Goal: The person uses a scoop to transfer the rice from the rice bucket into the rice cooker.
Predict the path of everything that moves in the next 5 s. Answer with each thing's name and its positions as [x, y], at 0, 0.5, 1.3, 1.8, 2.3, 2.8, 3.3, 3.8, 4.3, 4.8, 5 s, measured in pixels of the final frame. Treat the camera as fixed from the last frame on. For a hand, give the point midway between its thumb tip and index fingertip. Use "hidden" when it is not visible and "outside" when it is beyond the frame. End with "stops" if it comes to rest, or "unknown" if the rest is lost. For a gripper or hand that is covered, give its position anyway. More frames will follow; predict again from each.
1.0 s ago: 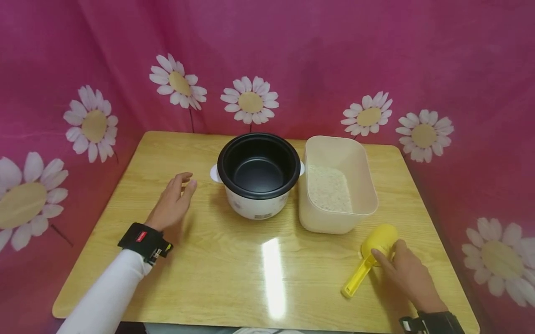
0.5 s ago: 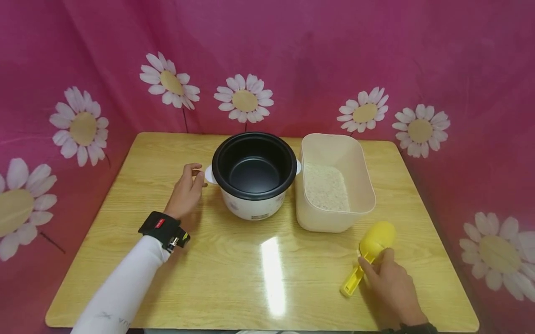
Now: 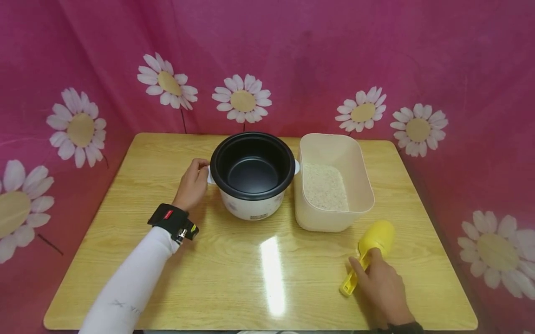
yellow plastic scoop: [369, 251] [370, 250] [371, 249] [388, 220] [386, 219] [396, 214] [393, 196] [383, 182] [363, 174] [353, 172] [351, 172]
right hand: [358, 254] [358, 256] [369, 257] [381, 237] [385, 238] [392, 229] [394, 214] [386, 202] [371, 192] [364, 190] [362, 191]

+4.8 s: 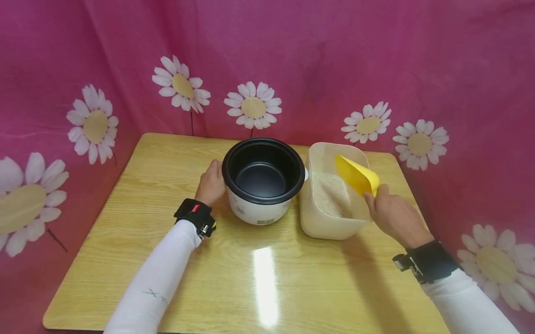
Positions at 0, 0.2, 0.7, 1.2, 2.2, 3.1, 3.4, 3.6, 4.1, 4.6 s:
yellow plastic scoop: [362, 180] [360, 181] [352, 175] [340, 176] [336, 178] [334, 183] stops
right hand: [372, 198] [371, 199] [361, 189] [348, 190] [345, 194] [345, 197] [343, 199] [343, 202] [336, 204] [333, 203]

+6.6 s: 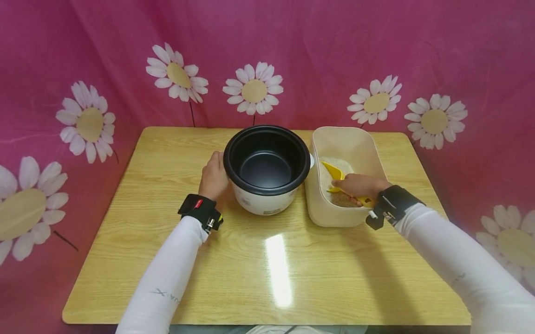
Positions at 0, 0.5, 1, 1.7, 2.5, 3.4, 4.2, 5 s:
yellow plastic scoop: [337, 178] [336, 176] [336, 173] [337, 168] [341, 164] [345, 158] [348, 155] [342, 150]
right hand: [340, 191] [340, 187] [340, 185] [344, 181] [348, 179] [350, 173] [352, 171] [347, 167]

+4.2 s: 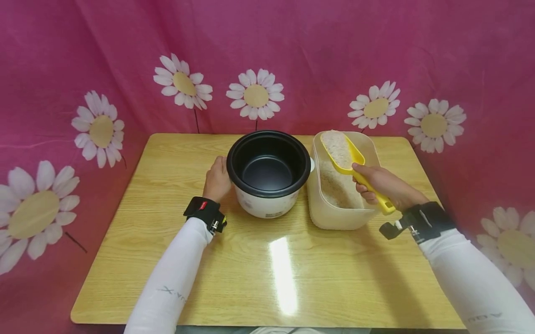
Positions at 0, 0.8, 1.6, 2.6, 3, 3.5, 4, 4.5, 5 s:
yellow plastic scoop: [347, 158] [341, 153] [323, 154] [288, 156] [285, 156] [284, 158] [286, 156] [289, 155] [291, 151]
right hand: [352, 174] [346, 169] [330, 172] [300, 174] [297, 174] [298, 176] [301, 175] [303, 172] [305, 167]

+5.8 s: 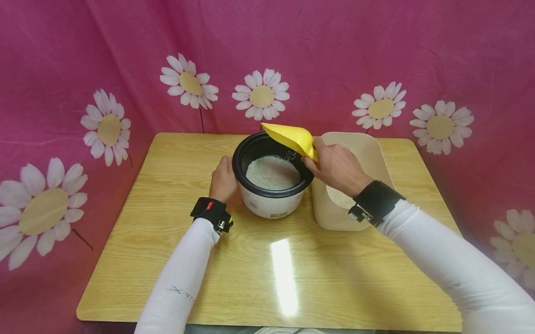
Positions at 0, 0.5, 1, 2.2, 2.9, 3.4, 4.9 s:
yellow plastic scoop: [297, 142] [306, 135] [335, 130] [363, 157] [356, 172] [358, 176] [359, 188]
right hand: [312, 155] [319, 153] [342, 150] [371, 173] [366, 187] [371, 190] [372, 201]

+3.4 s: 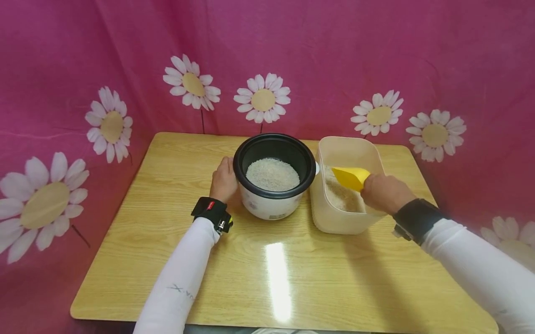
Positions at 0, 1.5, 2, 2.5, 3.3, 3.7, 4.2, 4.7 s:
yellow plastic scoop: [356, 180] [357, 192] [356, 195] [354, 196] [351, 196] [348, 197] [347, 196] [344, 196]
right hand: [368, 194] [370, 205] [367, 206] [364, 206] [361, 208] [358, 206] [354, 205] [349, 206]

